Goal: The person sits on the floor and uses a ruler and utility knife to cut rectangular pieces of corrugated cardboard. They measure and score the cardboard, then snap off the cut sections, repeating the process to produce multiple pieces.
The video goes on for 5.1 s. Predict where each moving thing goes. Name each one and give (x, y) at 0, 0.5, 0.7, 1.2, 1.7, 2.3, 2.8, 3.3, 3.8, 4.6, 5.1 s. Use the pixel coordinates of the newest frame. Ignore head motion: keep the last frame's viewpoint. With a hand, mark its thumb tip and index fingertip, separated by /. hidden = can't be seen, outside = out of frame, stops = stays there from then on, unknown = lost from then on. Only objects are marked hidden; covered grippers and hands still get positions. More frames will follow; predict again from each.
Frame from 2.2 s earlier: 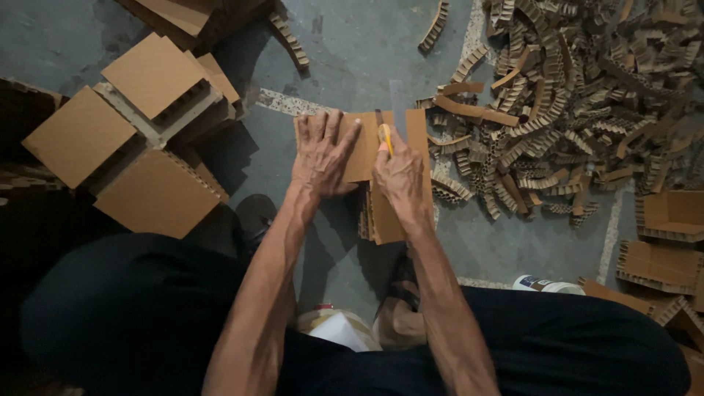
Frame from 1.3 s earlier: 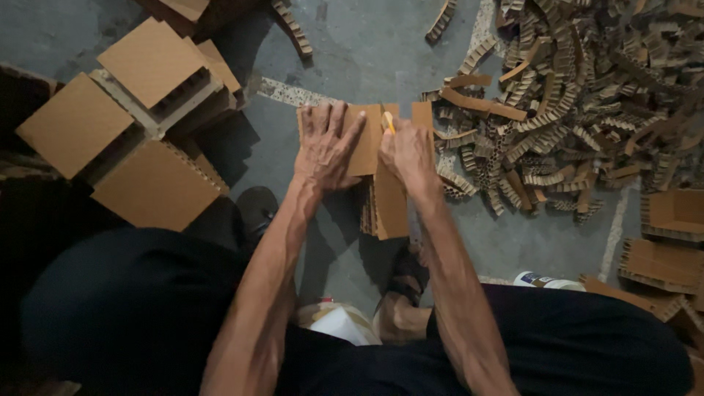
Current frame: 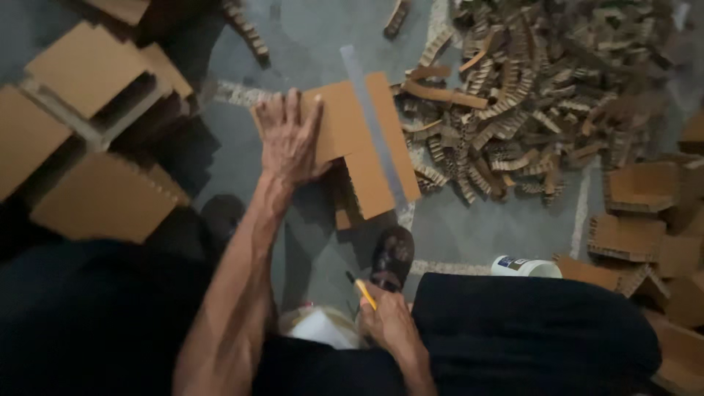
yellow utility knife: (364, 293) (378, 189) (358, 138) (346, 113) (368, 198) (416, 212) (441, 230) (391, 219) (372, 147) (351, 96) (352, 109)
steel ruler: (375, 132) (375, 132) (375, 132) (375, 132) (375, 132) (384, 136) (417, 142) (392, 157) (361, 142) stops
L-shaped honeycomb cardboard piece: (347, 132) (352, 128) (342, 127) (337, 132) (349, 126) (351, 129) (355, 118) (332, 129) stops
left hand: (337, 153)/(320, 88) (331, 162)/(323, 93) (330, 164)/(313, 90) (327, 160)/(313, 89) (327, 166)/(311, 85) (330, 177)/(312, 87) (359, 173)/(303, 96) (349, 226)/(307, 160) (328, 211)/(325, 158) (335, 210)/(328, 153) (344, 217)/(330, 156)
right hand: (357, 287)/(359, 271) (372, 197)/(378, 186) (353, 145)/(362, 117) (345, 123)/(347, 100) (368, 202)/(371, 183) (395, 202)/(412, 211) (424, 213)/(424, 210) (381, 204)/(380, 202) (374, 157)/(382, 129) (356, 105)/(351, 91) (355, 109)/(356, 109)

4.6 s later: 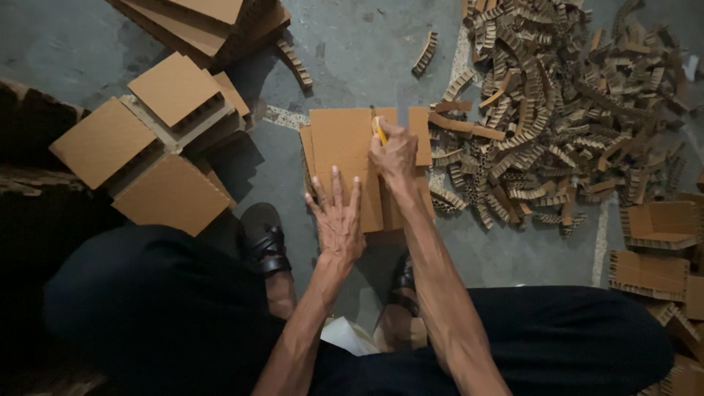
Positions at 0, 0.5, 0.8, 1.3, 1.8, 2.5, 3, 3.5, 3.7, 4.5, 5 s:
yellow utility knife: (378, 130) (379, 141) (386, 183) (408, 197) (400, 189) (398, 188) (397, 188) (397, 188) (397, 189) (394, 188) (402, 161)
steel ruler: (403, 121) (403, 121) (403, 121) (427, 159) (429, 141) (421, 140) (421, 140) (421, 138) (423, 137) (416, 140) (416, 138)
left hand: (358, 230)/(356, 177) (366, 237)/(358, 179) (365, 236)/(357, 180) (375, 221)/(356, 171) (378, 172)/(362, 116) (378, 173)/(360, 113) (375, 174)/(361, 114) (375, 174)/(361, 114) (374, 175)/(360, 114) (376, 176)/(374, 123) (374, 175)/(375, 121)
right hand: (382, 138)/(378, 125) (381, 140)/(382, 140) (386, 188)/(387, 173) (395, 190)/(407, 184) (389, 183)/(398, 177) (386, 186)/(394, 182) (388, 186)/(394, 183) (387, 185)/(393, 182) (386, 184)/(393, 181) (383, 185)/(390, 180) (402, 170)/(412, 152)

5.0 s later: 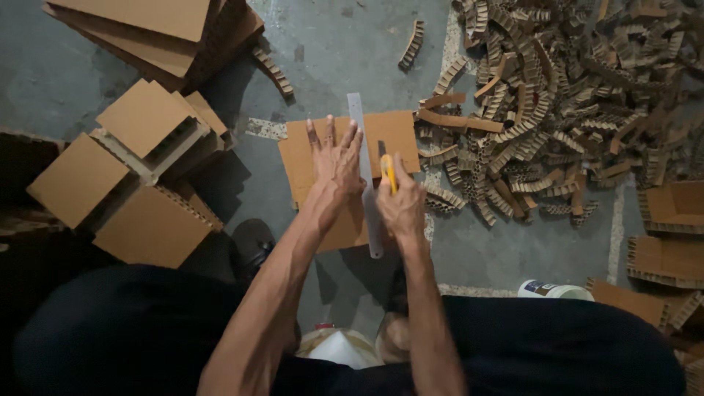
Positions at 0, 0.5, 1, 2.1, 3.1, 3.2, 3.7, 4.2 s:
yellow utility knife: (388, 171) (376, 140) (375, 137) (381, 224) outside outside (309, 393) outside
steel ruler: (365, 176) (364, 171) (363, 166) (361, 162) (363, 175) stops
right hand: (388, 182)/(399, 160) (372, 142)/(376, 123) (372, 143)/(373, 137) (391, 239)/(394, 203) outside/(318, 384) (316, 395)/(318, 379) (315, 391)/(317, 373) (315, 394)/(317, 366)

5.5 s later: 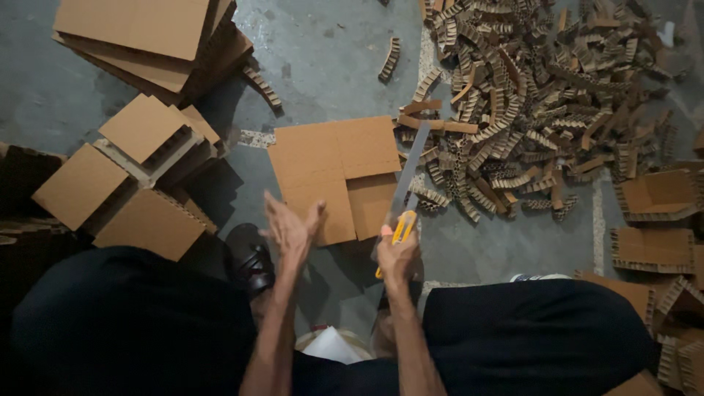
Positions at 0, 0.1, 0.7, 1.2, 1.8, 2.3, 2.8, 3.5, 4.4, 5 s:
yellow utility knife: (401, 231) (394, 236) (396, 213) (354, 144) (349, 131) (358, 176) (389, 211) (383, 191) (390, 201) (390, 201)
steel ruler: (405, 185) (398, 192) (372, 219) stops
L-shaped honeycomb cardboard piece: (332, 167) (332, 167) (332, 167) (330, 165) (329, 163) (329, 166) (330, 167) (283, 156) (336, 243) (341, 229)
left hand: (322, 203)/(263, 193) (317, 215)/(270, 213) (343, 241)/(299, 187) (347, 239)/(333, 175) (347, 239)/(334, 174) (343, 238)/(334, 174) (326, 212)/(263, 192) (288, 214)/(283, 208) (293, 227)/(293, 205) (325, 237)/(299, 213)
right hand: (385, 225)/(404, 218) (378, 233)/(399, 224) (389, 217)/(405, 197) (353, 151)/(358, 129) (354, 145)/(354, 128) (362, 183)/(359, 162) (388, 212)/(401, 203) (381, 201)/(392, 184) (425, 248)/(411, 234) (418, 208)/(401, 185)

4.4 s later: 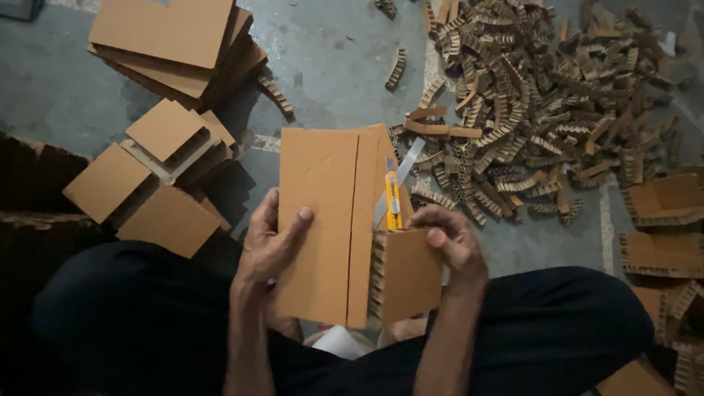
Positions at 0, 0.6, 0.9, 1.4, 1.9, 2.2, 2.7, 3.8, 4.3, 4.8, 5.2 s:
L-shaped honeycomb cardboard piece: (347, 231) (352, 217) (361, 228) (364, 239) (374, 222) (363, 253) (368, 261) (359, 262) (338, 254) (358, 254) (341, 253)
curved cardboard strip: hidden hidden hidden hidden hidden hidden hidden (390, 187) (356, 193) (389, 162) (389, 162)
curved cardboard strip: hidden hidden hidden hidden hidden hidden hidden hidden (379, 235) (423, 228) (514, 224)
left hand: (308, 211)/(308, 195) (337, 220)/(313, 200) (349, 231)/(333, 209) (351, 233)/(346, 216) (352, 248)/(320, 187) (368, 286)/(361, 256) (380, 295)/(359, 272) (357, 291)/(350, 265) (320, 280)/(321, 236) (326, 290)/(330, 249) (300, 280)/(300, 234)
right hand: (430, 236)/(417, 224) (421, 194)/(407, 177) (415, 195)/(392, 204) (413, 213)/(389, 206) (391, 232)/(396, 208) (375, 272)/(382, 228) (382, 228)/(391, 240) (376, 218)/(390, 235) (369, 249)/(389, 225) (443, 207)/(430, 232) (554, 232)/(536, 226)

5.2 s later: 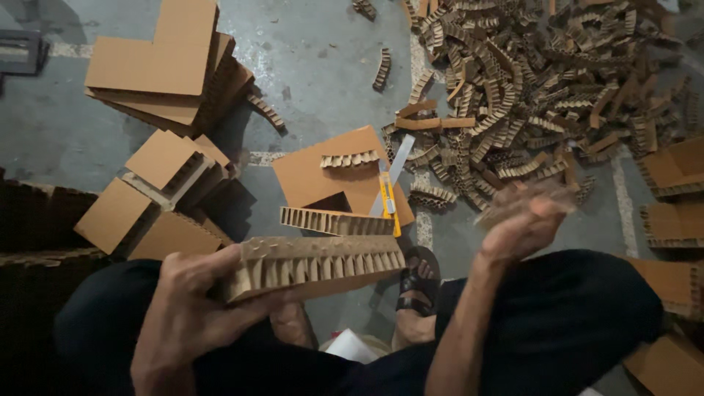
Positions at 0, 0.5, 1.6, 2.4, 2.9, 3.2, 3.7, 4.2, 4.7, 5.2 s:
L-shaped honeycomb cardboard piece: (319, 262) (347, 251) (366, 218) (347, 244) (363, 229) (351, 212) (279, 185) hidden hidden hidden
curved cardboard strip: (350, 160) (350, 160) (350, 160) (350, 160) (350, 160) (350, 160) (350, 160) (350, 160) (314, 179) hidden
curved cardboard strip: (517, 204) (483, 216) stops
short cardboard strip: hidden hidden hidden (367, 232) (442, 220) hidden hidden hidden hidden hidden
left hand: (282, 293)/(278, 246) (348, 248)/(330, 195) (356, 258)/(353, 239) (364, 283)/(357, 264) (359, 284)/(370, 234) (335, 269)/(322, 187) (232, 236)/(229, 157) (130, 183)/(62, 110) (264, 224)/(238, 154) (313, 185)/(268, 159)
right hand: (551, 211)/(536, 205) (343, 262)/(351, 213) (397, 200)/(404, 181) (358, 238)/(374, 218) (464, 196)/(443, 215) (475, 183)/(544, 166) (321, 216)/(317, 191) (207, 228)/(212, 204) (329, 180)/(326, 162) (437, 122)/(477, 119)

